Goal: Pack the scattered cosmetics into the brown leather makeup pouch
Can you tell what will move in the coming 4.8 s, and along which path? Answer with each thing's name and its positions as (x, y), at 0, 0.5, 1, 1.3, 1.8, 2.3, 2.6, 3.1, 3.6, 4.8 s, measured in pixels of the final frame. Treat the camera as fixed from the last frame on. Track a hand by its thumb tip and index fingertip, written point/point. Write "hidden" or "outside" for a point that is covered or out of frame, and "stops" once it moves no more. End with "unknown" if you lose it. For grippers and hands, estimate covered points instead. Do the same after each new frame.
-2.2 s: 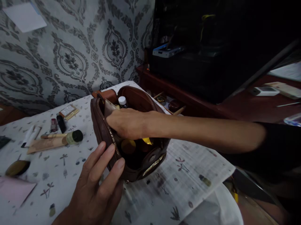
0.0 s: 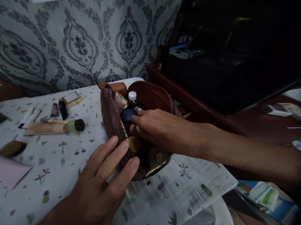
small round jar with dark green lid: (76, 126) (76, 126) (76, 126) (76, 126) (76, 129) (73, 147) (73, 155) (63, 161) (66, 155) (28, 166)
left hand: (118, 172)/(136, 164) (118, 172)/(137, 162) (118, 170)/(140, 158) (109, 177)/(114, 159) (80, 135)/(77, 120) (76, 152)/(77, 137) (77, 161)/(78, 143) (75, 159)/(73, 149) (76, 156)/(73, 140) (64, 117)/(68, 112)
right hand: (140, 130)/(135, 132) (143, 135)/(139, 135) (177, 177)/(159, 167) (180, 211)/(151, 184) outside (71, 195)/(69, 197) (73, 192)/(73, 198) (74, 195)/(72, 196) (76, 190)/(75, 198) (73, 160)/(79, 167)

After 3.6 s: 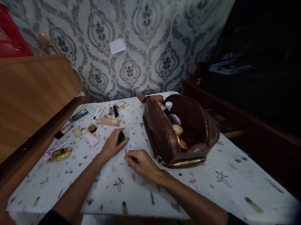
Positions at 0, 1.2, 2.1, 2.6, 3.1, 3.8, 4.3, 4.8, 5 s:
square gold powder compact: (121, 105) (121, 105) (127, 110) (129, 122) (129, 133) (127, 142) (128, 144) (125, 148) (124, 146)
small round jar with dark green lid: (121, 137) (106, 136) stops
left hand: (126, 140)/(124, 130) (119, 115)/(120, 113) (127, 103)/(125, 102) (131, 107)/(128, 110) (129, 124)/(125, 125) (129, 143)/(124, 133) (132, 151)/(129, 136) (125, 149)/(127, 136) (124, 149)/(125, 138)
right hand: (127, 159)/(125, 164) (126, 141)/(128, 147) (127, 140)/(128, 146) (129, 138)/(129, 143) (136, 133)/(136, 129) (135, 131)/(133, 132) (134, 129)/(129, 133) (125, 136)/(126, 142) (124, 138)/(124, 143)

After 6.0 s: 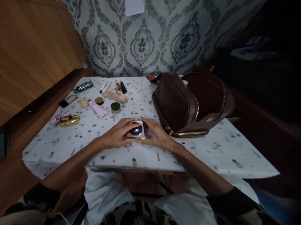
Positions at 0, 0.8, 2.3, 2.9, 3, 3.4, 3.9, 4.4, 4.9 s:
square gold powder compact: (136, 130) (139, 124) (137, 116) (137, 116) (138, 117) (141, 120) stops
left hand: (136, 141)/(140, 125) (139, 108)/(140, 112) (130, 106)/(134, 104) (136, 105)/(131, 103) (139, 108)/(132, 103) (139, 113)/(137, 105) (136, 105)/(135, 109) (137, 109)/(135, 105) (135, 106)/(139, 105)
right hand: (137, 140)/(138, 118) (140, 134)/(143, 114) (138, 120)/(136, 115) (139, 122)/(140, 118) (139, 122)/(139, 118) (137, 123)/(137, 117) (140, 119)/(139, 115) (139, 121)/(141, 115) (139, 116)/(142, 113)

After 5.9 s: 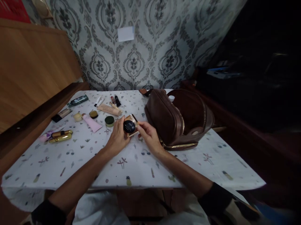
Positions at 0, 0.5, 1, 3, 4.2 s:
square gold powder compact: (131, 126) (133, 122) (173, 97) hidden hidden
left hand: (130, 134)/(126, 116) (135, 132)/(128, 112) (171, 113)/(166, 81) (181, 127)/(189, 119) (178, 128)/(189, 119)
right hand: (136, 126)/(135, 124) (138, 126)/(133, 109) (183, 94)/(178, 81) (197, 121)/(176, 112) (195, 125)/(183, 115)

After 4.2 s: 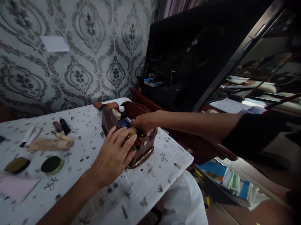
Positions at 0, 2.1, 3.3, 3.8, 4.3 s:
right hand: (146, 134)/(135, 126) (131, 125)/(131, 119) (152, 144)/(156, 148) unknown

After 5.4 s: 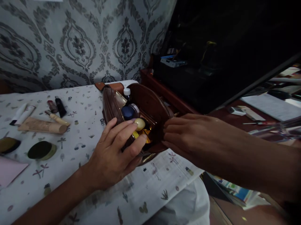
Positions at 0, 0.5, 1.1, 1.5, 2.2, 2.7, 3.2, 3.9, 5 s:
small round jar with dark green lid: (41, 151) (41, 151) (44, 150) (45, 149) (48, 176) (42, 168) (52, 162) (54, 159) (57, 157)
left hand: (136, 152)/(145, 138) (137, 151)/(147, 137) (65, 141)/(53, 121) (54, 154)/(42, 137) (31, 161)/(46, 148) (50, 166)/(56, 157) (59, 170)/(57, 150) (51, 171)/(56, 149) (58, 164)/(58, 145)
right hand: (161, 141)/(170, 151) (162, 140)/(166, 143) (153, 193)/(143, 203) (55, 174)/(56, 171) (55, 155)/(58, 148) (54, 157)/(59, 151) (48, 172)/(60, 151) (51, 167)/(58, 149) (69, 162)/(62, 150)

